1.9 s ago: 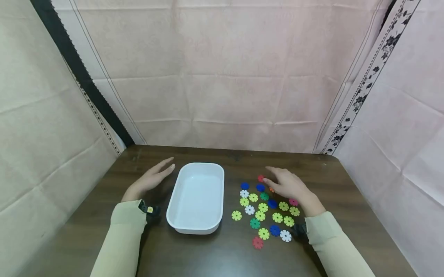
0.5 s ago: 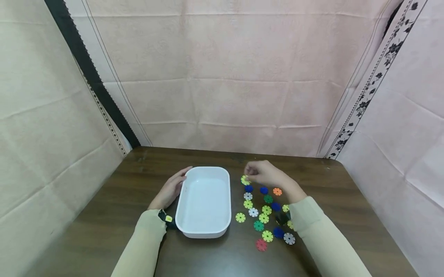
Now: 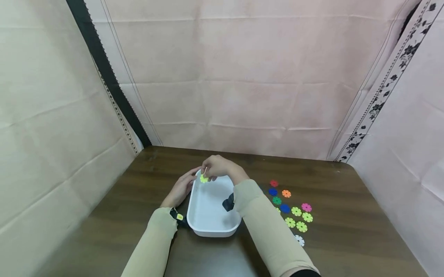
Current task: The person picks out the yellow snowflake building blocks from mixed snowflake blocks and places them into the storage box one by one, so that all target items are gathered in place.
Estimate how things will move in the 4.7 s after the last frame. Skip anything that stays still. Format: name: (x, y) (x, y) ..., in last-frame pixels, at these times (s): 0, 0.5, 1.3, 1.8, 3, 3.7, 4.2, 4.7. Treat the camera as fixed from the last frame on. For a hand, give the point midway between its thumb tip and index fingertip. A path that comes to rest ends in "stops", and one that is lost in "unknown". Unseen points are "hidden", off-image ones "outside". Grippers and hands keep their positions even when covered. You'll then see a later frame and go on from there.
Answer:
yellow snowflake block: (204, 178) (207, 187) stops
right hand: (202, 176) (206, 184) (206, 178) (230, 172) (257, 204) (256, 205) (256, 203) (256, 201)

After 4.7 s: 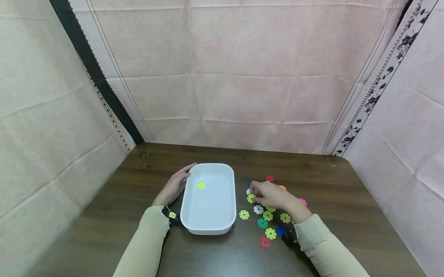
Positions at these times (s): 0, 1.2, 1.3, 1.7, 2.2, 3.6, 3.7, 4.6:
yellow snowflake block: (251, 199) (204, 177) (206, 178) (210, 182) (210, 184) stops
right hand: (250, 198) (203, 175) (203, 176) (207, 180) (207, 182) (215, 175) (217, 175) (236, 181)

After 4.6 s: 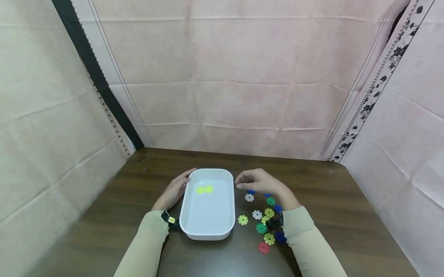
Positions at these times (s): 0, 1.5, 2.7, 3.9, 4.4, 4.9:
yellow snowflake block: (243, 220) (243, 219) (241, 201) (220, 190) stops
right hand: (235, 185) (242, 218) (240, 198) (213, 185) (213, 183) (209, 183)

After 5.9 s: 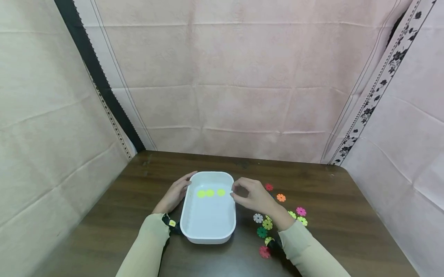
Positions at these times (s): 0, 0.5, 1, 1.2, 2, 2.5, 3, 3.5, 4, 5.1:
yellow snowflake block: (292, 215) (292, 215) (292, 215) (292, 215) (292, 211) (289, 207) (281, 199) (245, 190) (198, 193) (201, 204)
right hand: (230, 194) (263, 196) (289, 204) (288, 211) (289, 211) (289, 204) (280, 197) (244, 189) (196, 191) (198, 196)

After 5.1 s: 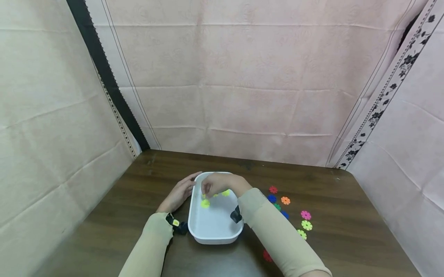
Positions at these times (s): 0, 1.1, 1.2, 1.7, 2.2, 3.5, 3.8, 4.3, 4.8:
right hand: (203, 197) (215, 187) (217, 188) (230, 190) (247, 193) (274, 217) (273, 218) (273, 219) (273, 214)

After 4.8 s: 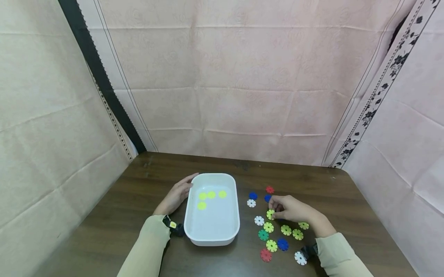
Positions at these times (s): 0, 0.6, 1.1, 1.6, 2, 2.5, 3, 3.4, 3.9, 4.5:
yellow snowflake block: (271, 215) (269, 211) (265, 207) (248, 195) (224, 181) (207, 193) (215, 202) (214, 206) stops
right hand: (269, 214) (267, 210) (263, 205) (246, 193) (221, 179) (205, 189) (211, 199) (210, 199) (208, 197) (208, 195)

